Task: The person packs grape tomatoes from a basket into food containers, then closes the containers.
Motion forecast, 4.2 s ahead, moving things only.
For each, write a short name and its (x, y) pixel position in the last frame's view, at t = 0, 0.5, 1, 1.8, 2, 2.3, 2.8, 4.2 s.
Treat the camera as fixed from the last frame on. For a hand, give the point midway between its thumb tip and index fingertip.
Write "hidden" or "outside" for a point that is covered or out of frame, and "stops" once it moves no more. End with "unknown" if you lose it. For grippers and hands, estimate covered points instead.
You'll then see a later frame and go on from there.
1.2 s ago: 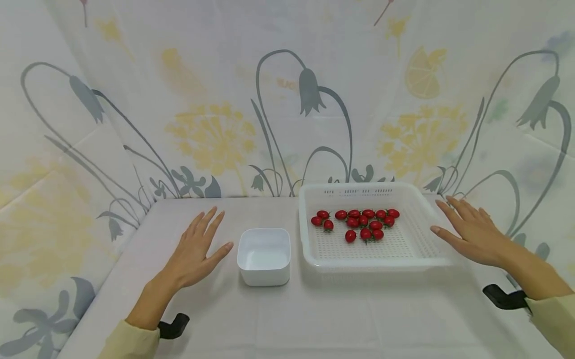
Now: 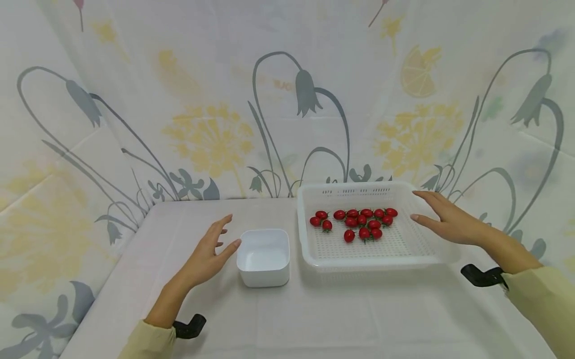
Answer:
left hand: (240, 227) (243, 230) (246, 232) (247, 236) stops
right hand: (413, 204) (407, 202) (403, 201) (390, 208) (387, 211) (382, 215) (376, 219) (369, 226)

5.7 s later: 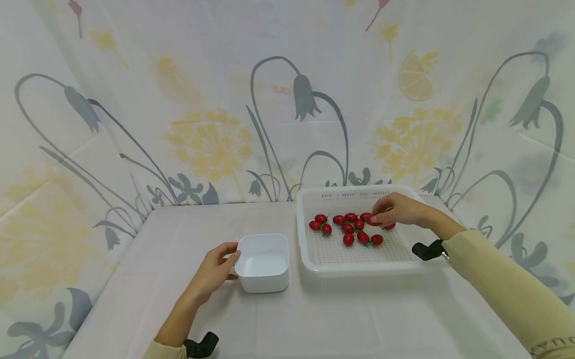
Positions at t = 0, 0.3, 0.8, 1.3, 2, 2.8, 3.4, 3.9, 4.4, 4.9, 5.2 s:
red grape tomato: (374, 219) (372, 217) (362, 213) (343, 216) (312, 230) (279, 241) (255, 251) (250, 255) (251, 263) stops
right hand: (372, 219) (372, 217) (365, 213) (346, 217) (315, 232) (282, 241) (257, 250) (253, 256) (254, 264) (257, 266) (255, 261)

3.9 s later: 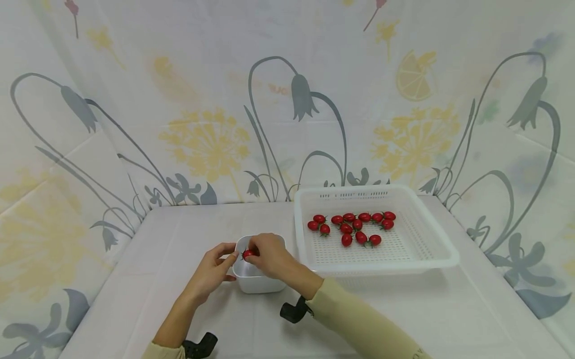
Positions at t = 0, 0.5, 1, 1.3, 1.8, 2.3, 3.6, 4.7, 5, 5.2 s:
right hand: (251, 256) (252, 265) (255, 267) (253, 261) (252, 252) (292, 229) (365, 201) (387, 220) (385, 226) (382, 230)

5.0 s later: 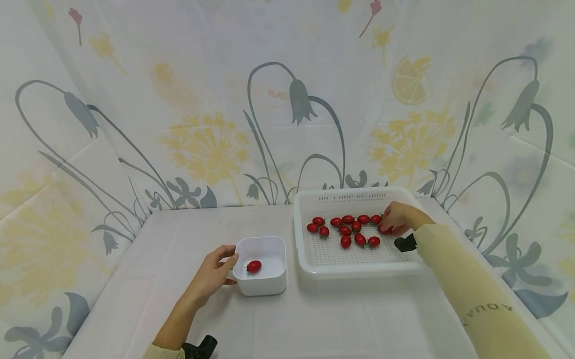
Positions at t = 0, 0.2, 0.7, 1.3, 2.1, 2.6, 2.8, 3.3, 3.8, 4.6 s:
red grape tomato: (385, 228) (384, 230) (380, 227) (376, 220) (373, 216) (361, 216) (357, 218) (342, 223) (324, 230) (286, 240)
right hand: (383, 228) (381, 232) (379, 226) (375, 221) (371, 215) (360, 216) (356, 218) (342, 222) (323, 229) (288, 240)

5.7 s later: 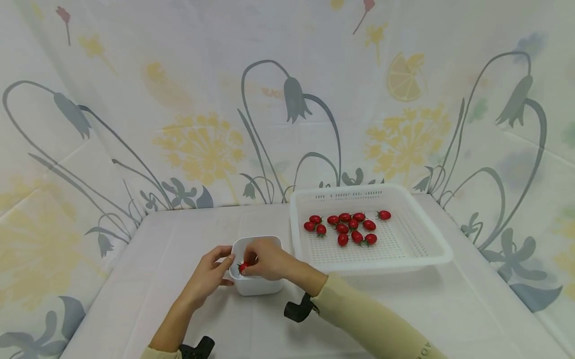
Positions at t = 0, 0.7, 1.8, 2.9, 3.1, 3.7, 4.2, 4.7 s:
right hand: (248, 268) (246, 273) (263, 250) (343, 214) (353, 208) (370, 203) (372, 215) (368, 225)

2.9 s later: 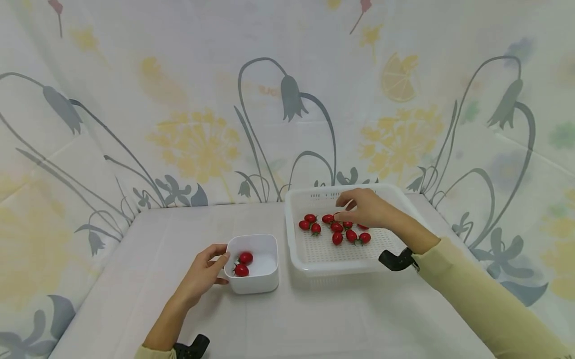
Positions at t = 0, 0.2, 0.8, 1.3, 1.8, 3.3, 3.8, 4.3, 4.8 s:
red grape tomato: (363, 226) (363, 226) (363, 226) (363, 226) (365, 225) (355, 215) (345, 214) (333, 216) (317, 221)
right hand: (338, 213) (347, 207) (365, 203) (367, 214) (363, 224) (356, 215) (347, 215) (334, 217) (317, 223)

